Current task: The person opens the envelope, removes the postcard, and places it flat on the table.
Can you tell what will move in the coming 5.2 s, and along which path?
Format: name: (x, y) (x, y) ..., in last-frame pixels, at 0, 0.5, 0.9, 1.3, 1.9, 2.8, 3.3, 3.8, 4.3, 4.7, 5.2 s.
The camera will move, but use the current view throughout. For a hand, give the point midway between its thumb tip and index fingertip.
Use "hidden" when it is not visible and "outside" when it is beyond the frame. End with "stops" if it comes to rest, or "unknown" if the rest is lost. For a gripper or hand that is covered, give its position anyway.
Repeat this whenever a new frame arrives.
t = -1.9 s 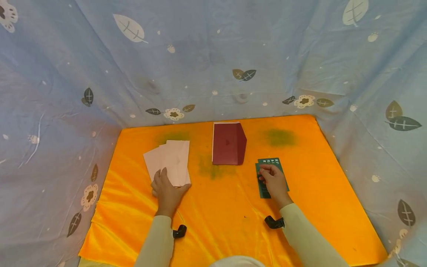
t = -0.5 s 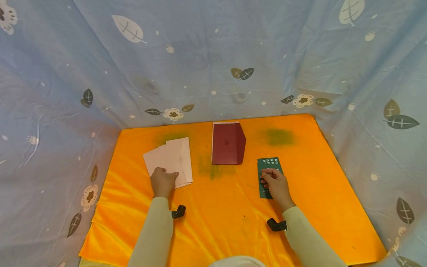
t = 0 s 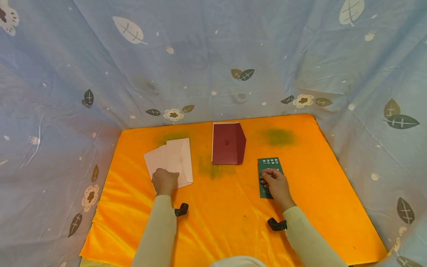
pale pink envelope: (179, 162) (179, 161) (179, 161) (186, 162) (197, 165) (217, 188) (218, 195) stops
left hand: (173, 175) (170, 171) (168, 170) (174, 172) (187, 178) (209, 199) (206, 207) (212, 196) (220, 199) stops
right hand: (265, 173) (265, 174) (265, 173) (265, 174) (265, 174) (265, 174) (265, 174) (265, 174) (264, 174) (257, 177) (234, 195)

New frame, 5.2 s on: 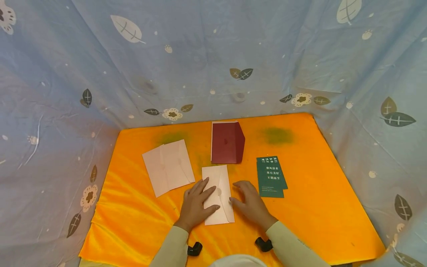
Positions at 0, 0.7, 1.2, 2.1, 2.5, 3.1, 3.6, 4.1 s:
right hand: (233, 194) (225, 201) (225, 201) (226, 200) (226, 199) (228, 199) (237, 196) (232, 198)

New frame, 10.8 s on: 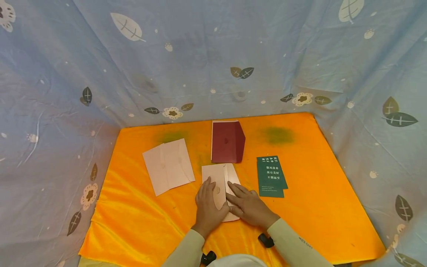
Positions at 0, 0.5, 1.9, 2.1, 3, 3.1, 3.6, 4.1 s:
right hand: (227, 202) (226, 200) (229, 201) (228, 203) (232, 200) (234, 199) (238, 198) (239, 193)

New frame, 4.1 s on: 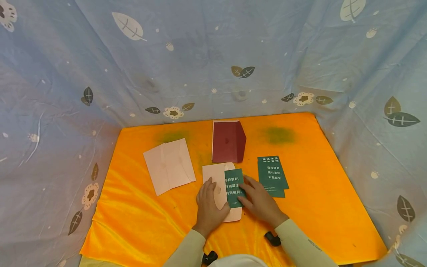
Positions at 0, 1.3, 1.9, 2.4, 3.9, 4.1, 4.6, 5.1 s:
green postcard with white text: (234, 188) (236, 188) (239, 183) (242, 177) (254, 167) (256, 166) (263, 165) (267, 165)
right hand: (240, 193) (245, 186) (252, 181) (255, 176) (267, 167) (270, 167) (277, 165) (281, 165)

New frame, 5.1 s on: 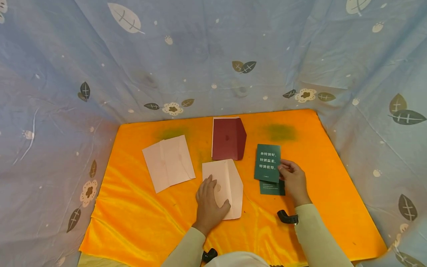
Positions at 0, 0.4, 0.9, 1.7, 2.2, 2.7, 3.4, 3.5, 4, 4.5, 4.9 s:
pale pink envelope: (222, 190) (221, 190) (222, 190) (222, 190) (221, 190) (221, 190) (222, 189) (222, 189) (225, 185) (232, 168) (234, 157)
left hand: (223, 192) (223, 192) (223, 192) (223, 192) (223, 192) (223, 192) (224, 192) (225, 193) (218, 190) (212, 191) (213, 191)
right hand: (282, 163) (283, 164) (287, 165) (263, 173) (242, 187) (240, 187) (242, 189) (241, 189) (246, 184) (254, 168) (256, 157)

